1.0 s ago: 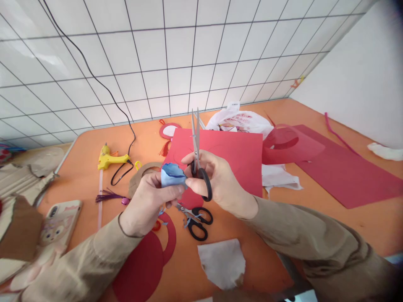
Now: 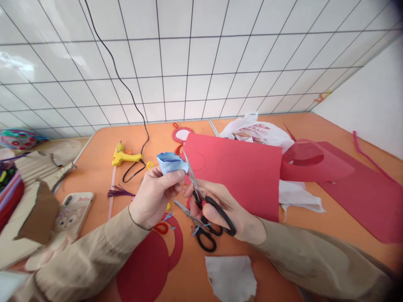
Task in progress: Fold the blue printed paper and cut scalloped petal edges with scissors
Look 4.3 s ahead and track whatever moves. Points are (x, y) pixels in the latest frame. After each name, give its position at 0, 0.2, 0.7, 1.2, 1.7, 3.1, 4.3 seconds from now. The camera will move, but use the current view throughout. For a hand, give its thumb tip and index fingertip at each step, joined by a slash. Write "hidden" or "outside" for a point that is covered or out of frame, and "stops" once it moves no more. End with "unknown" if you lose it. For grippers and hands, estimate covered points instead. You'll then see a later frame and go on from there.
folded blue paper: (171, 164) (171, 163) (180, 171) (182, 171) (170, 164) (171, 166) (183, 179)
black-handled scissors: (198, 190) (202, 183) (219, 168) (226, 162) (200, 188) (198, 190) (221, 169)
left hand: (188, 170)/(179, 182) (190, 171)/(179, 182) (198, 179)/(190, 183) (199, 181)/(187, 188) (189, 171)/(178, 180) (188, 174)/(179, 182) (204, 185)/(197, 186)
right hand: (201, 210)/(192, 202) (203, 195)/(194, 192) (197, 189)/(203, 169) (205, 179)/(211, 167) (202, 207)/(195, 199) (196, 205)/(193, 200) (199, 185)/(205, 170)

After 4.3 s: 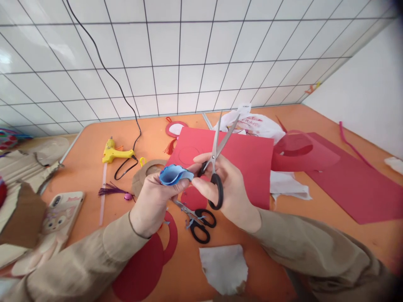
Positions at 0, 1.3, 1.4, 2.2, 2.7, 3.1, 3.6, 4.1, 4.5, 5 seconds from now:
folded blue paper: (174, 174) (183, 176) (183, 175) (181, 173) (181, 175) (179, 174) (168, 167) (160, 161) (160, 160) (162, 163)
black-handled scissors: (213, 163) (206, 156) (207, 155) (204, 156) (202, 163) (203, 160) (201, 162) (195, 181) (197, 181) (198, 180)
left hand: (196, 180)/(189, 181) (199, 183)/(187, 192) (198, 182)/(187, 191) (199, 180)/(188, 187) (199, 183)/(193, 187) (199, 182)/(188, 187) (187, 169)/(175, 180) (181, 166)/(171, 170) (179, 166)/(173, 171) (184, 168)/(175, 174)
right hand: (191, 180)/(196, 165) (192, 173)/(192, 164) (194, 168)/(193, 164) (192, 177)/(191, 166) (195, 185)/(190, 170) (194, 181)/(190, 168) (189, 183)/(191, 172) (193, 205)/(189, 196) (193, 206)/(186, 192) (190, 203)/(187, 192)

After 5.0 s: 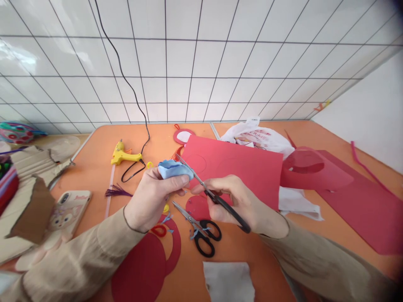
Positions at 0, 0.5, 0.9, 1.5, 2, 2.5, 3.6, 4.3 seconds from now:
black-handled scissors: (208, 190) (208, 192) (207, 190) (210, 189) (211, 189) (214, 192) (208, 190) (226, 166)
right hand: (200, 212)/(196, 201) (200, 212)/(195, 200) (202, 212)/(195, 200) (205, 215)/(201, 204) (210, 215)/(206, 209) (211, 219)/(208, 210) (208, 226)/(204, 207) (201, 187)/(206, 169)

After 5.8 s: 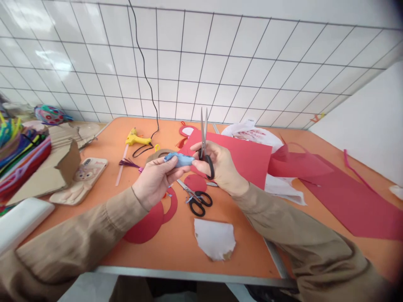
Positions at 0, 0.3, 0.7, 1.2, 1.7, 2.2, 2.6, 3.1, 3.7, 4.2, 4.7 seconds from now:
folded blue paper: (180, 159) (174, 168) (169, 179) (168, 179) (168, 179) (169, 180) (169, 179) (171, 180) (172, 178) (173, 176) (168, 179)
black-handled scissors: (204, 148) (198, 154) (190, 164) (190, 164) (190, 165) (190, 165) (191, 163) (190, 164) (192, 160) (193, 159) (192, 165)
left hand: (177, 159)/(182, 159) (172, 165)/(177, 166) (186, 182)/(178, 178) (184, 182)/(178, 182) (183, 183)/(178, 184) (184, 184)/(179, 185) (181, 182)/(176, 187) (179, 177)/(179, 188) (175, 175)/(168, 195) (180, 178)/(176, 185) (183, 183)/(180, 188)
right hand: (192, 162)/(193, 151) (187, 171)/(187, 159) (183, 179)/(181, 168) (181, 182)/(179, 170) (180, 182)/(178, 171) (181, 183)/(179, 170) (181, 180)/(180, 169) (181, 179)/(180, 169) (182, 176)/(182, 165) (183, 174)/(183, 165) (181, 181)/(180, 169)

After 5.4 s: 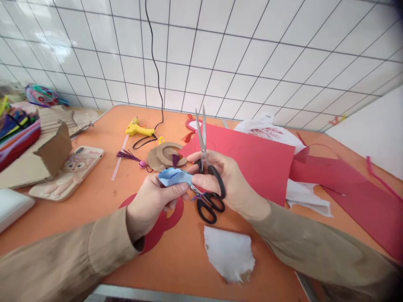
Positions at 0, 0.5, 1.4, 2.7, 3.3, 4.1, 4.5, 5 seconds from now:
folded blue paper: (174, 177) (177, 178) (182, 174) (189, 187) (188, 196) (184, 189) (184, 187) (180, 179)
black-handled scissors: (205, 159) (201, 161) (207, 156) (203, 163) (195, 173) (193, 171) (193, 170) (201, 157)
left hand: (195, 184)/(187, 192) (197, 187)/(187, 196) (193, 183)/(192, 189) (167, 177)/(183, 162) (196, 188)/(185, 191) (187, 176)/(180, 187) (185, 170)/(182, 194) (191, 184)/(184, 190)
right hand: (190, 179)/(191, 162) (190, 181)/(187, 167) (194, 177)/(192, 162) (196, 186)/(188, 161) (188, 191)/(178, 153) (184, 195)/(178, 158) (189, 193)/(178, 159) (190, 167)/(185, 155)

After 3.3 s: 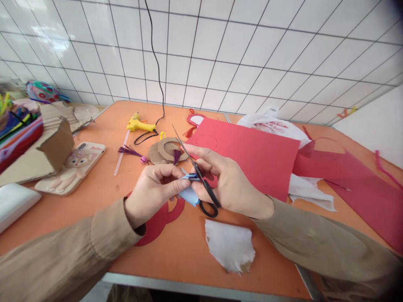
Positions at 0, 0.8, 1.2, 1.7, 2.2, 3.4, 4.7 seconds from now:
folded blue paper: (189, 190) (185, 183) (185, 181) (181, 174) (175, 167) (172, 167) (166, 159)
black-handled scissors: (196, 168) (194, 165) (194, 164) (202, 151) (200, 156) (205, 164) (190, 177)
left hand: (197, 182)/(186, 185) (188, 170)/(181, 181) (186, 164)/(184, 189) (192, 178)/(185, 184) (187, 171)/(180, 179) (185, 167)/(184, 174) (177, 162)/(173, 174)
right hand: (189, 185)/(179, 147) (185, 189)/(179, 153) (190, 187)/(179, 154) (191, 161)/(186, 149) (188, 171)/(183, 156) (190, 176)/(187, 142) (184, 186)/(185, 171)

